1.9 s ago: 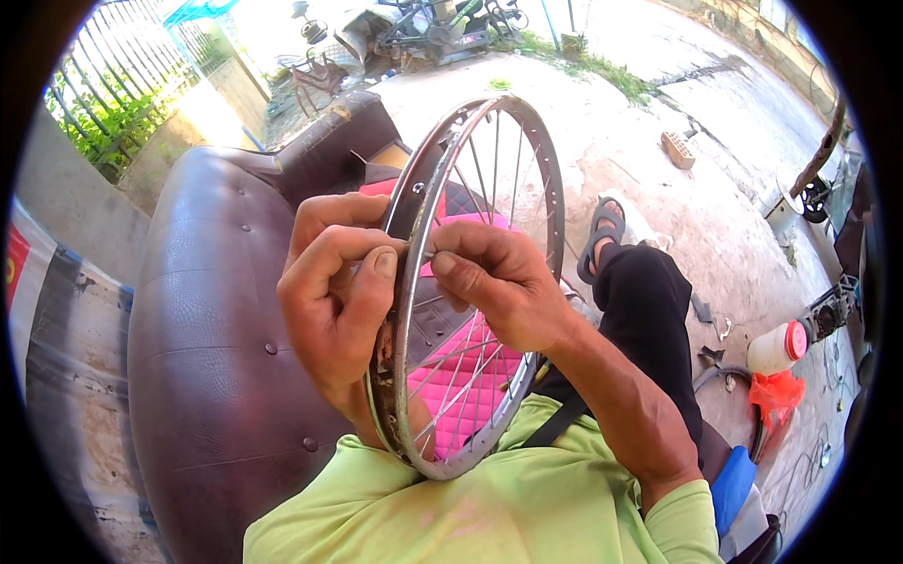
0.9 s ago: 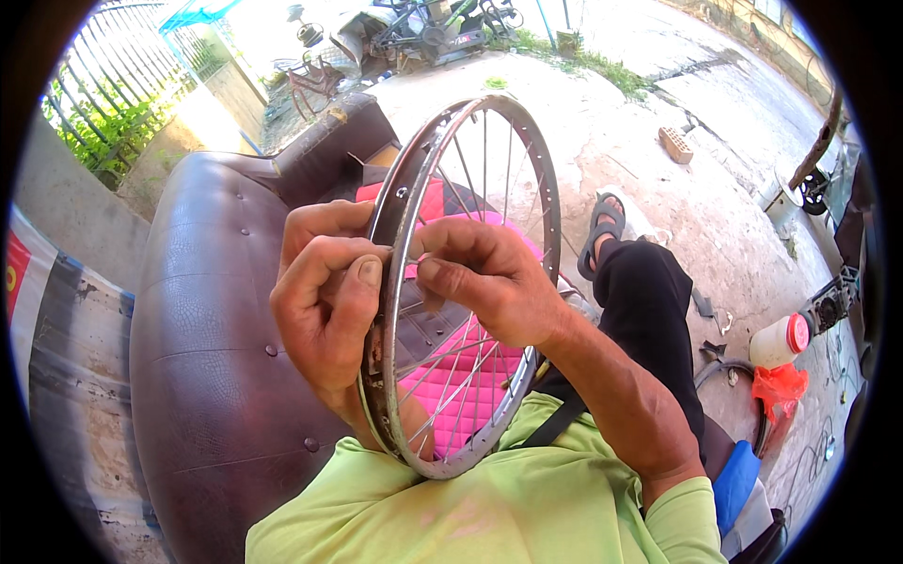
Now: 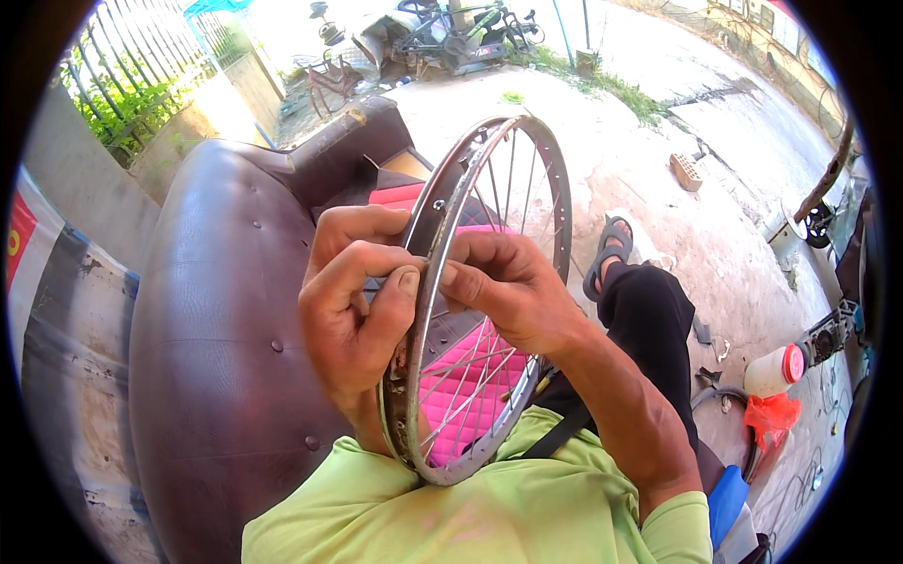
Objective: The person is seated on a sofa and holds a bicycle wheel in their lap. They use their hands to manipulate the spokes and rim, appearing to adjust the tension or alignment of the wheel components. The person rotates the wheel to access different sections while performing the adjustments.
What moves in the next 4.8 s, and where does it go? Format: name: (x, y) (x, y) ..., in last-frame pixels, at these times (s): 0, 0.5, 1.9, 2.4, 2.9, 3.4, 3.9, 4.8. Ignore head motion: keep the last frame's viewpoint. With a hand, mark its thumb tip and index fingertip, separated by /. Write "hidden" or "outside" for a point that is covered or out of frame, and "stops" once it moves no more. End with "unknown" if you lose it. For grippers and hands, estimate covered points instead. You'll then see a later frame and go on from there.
metal spoked bicycle wheel: (477, 298) (471, 298) (448, 305) (447, 305) (473, 300) (469, 292) (460, 298) (439, 306)
left hand: (407, 273)/(416, 263) (410, 272)/(416, 264) (406, 281)/(417, 263) (412, 271)/(423, 245) (430, 251)/(436, 182) (388, 228)/(414, 174) (375, 257)/(400, 193) (347, 259)/(380, 221)
right hand: (436, 269)/(435, 288) (437, 267)/(438, 286) (439, 283)/(438, 270) (460, 274)/(452, 271) (513, 305)/(509, 280) (523, 281)/(512, 307) (517, 283)/(517, 318) (497, 303)/(504, 326)

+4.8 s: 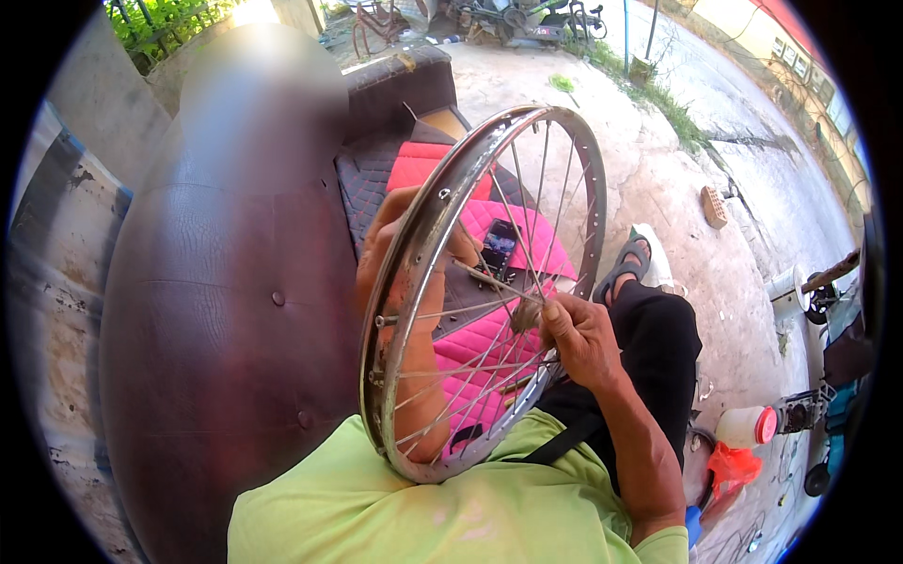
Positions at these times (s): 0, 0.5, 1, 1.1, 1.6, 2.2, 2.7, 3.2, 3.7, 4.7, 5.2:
metal spoked bicycle wheel: (487, 296) (498, 303) (514, 305) (513, 306) (510, 304) (502, 298) (498, 297) (495, 293) (491, 293) (503, 294) (516, 297)
left hand: (399, 222)/(446, 185) (469, 247)/(565, 296) (480, 247)/(572, 314) (476, 248)/(572, 318) (467, 241)/(556, 320) (466, 240)/(573, 290) (452, 232)/(559, 269) (523, 215)/(564, 220) (525, 220)/(562, 222) (511, 265)/(511, 242) (534, 292)/(561, 292)
right hand: (544, 305)/(538, 327) (562, 317)/(554, 337) (572, 340)/(578, 305) (569, 343)/(579, 303) (560, 346)/(579, 307) (577, 343)/(581, 307) (544, 361)/(580, 302) (558, 326)/(567, 311) (550, 303)/(562, 317) (561, 303)/(568, 318) (569, 310)/(572, 322)

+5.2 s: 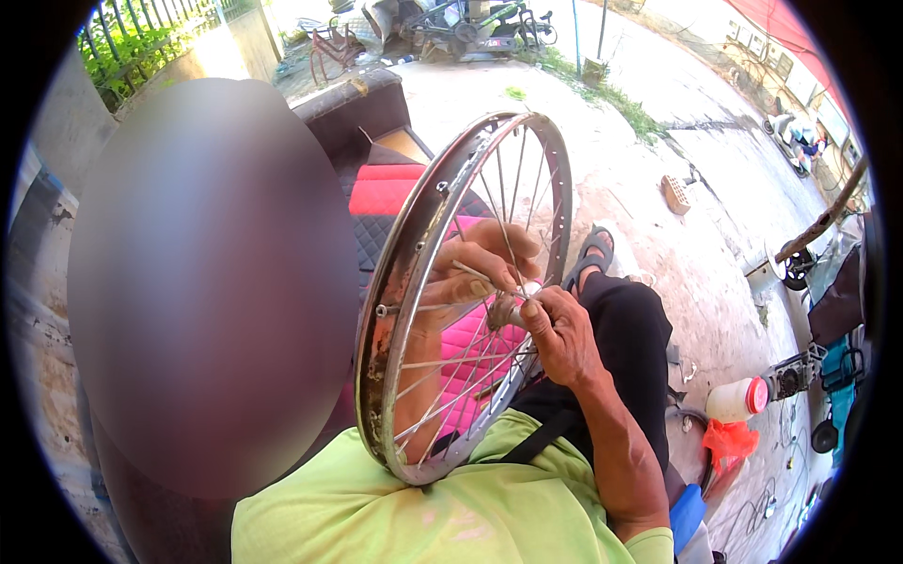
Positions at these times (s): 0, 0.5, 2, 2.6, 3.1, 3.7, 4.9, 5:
metal spoked bicycle wheel: (468, 299) (475, 302) (477, 279) stops
left hand: (480, 290)/(506, 287) (494, 299)/(517, 299) (495, 129)/(506, 118) (496, 131)/(506, 120) (494, 132)/(506, 120) (497, 128)/(509, 118) (500, 135)/(506, 121) (507, 136)/(507, 123)
right hand: (523, 306)/(532, 319) (521, 311)/(530, 289) (467, 232)/(459, 229) (459, 234)/(433, 222) (458, 231)/(432, 215) (462, 230)/(434, 212) (443, 217)/(434, 220) (444, 218)/(433, 221)

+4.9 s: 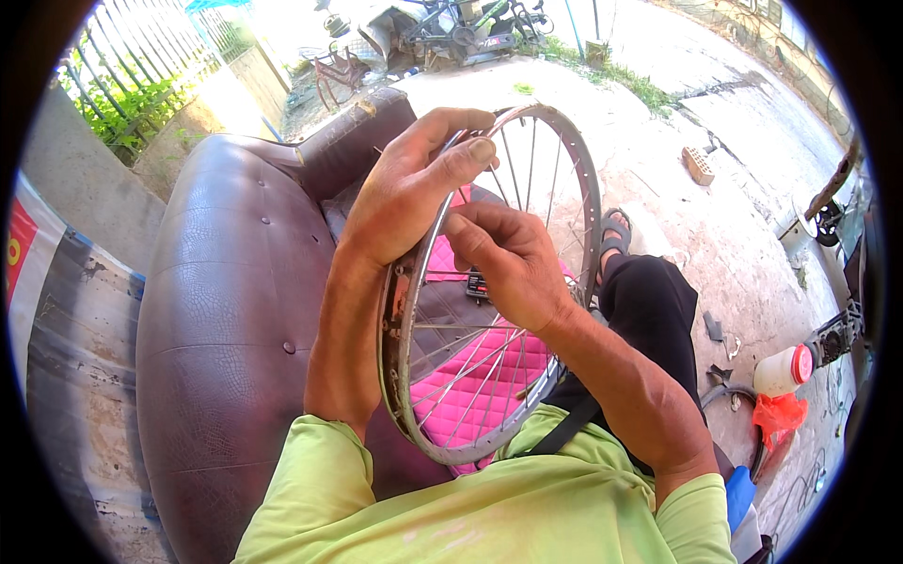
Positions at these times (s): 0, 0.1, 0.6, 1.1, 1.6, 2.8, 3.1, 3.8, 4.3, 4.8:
metal spoked bicycle wheel: (491, 285) (492, 285) (492, 284) (491, 285) (484, 295) (519, 293) (546, 288) (532, 273) (538, 273) (567, 299)
left hand: (481, 142)/(491, 125) (487, 143)/(491, 127) (482, 144)/(490, 125) (482, 145)/(490, 125) (521, 142)/(521, 125) (518, 250)/(511, 233) (511, 259)/(499, 239) (526, 264)/(520, 246) (521, 263)/(518, 249) (476, 257)/(478, 249)
right hand: (445, 229)/(439, 232) (446, 230)/(439, 234) (447, 231)/(438, 233) (448, 228)/(440, 233) (475, 222)/(462, 222) (550, 248)/(533, 235) (582, 271)/(566, 251) (558, 278)/(541, 253) (561, 279)/(544, 254) (611, 284)/(597, 257)

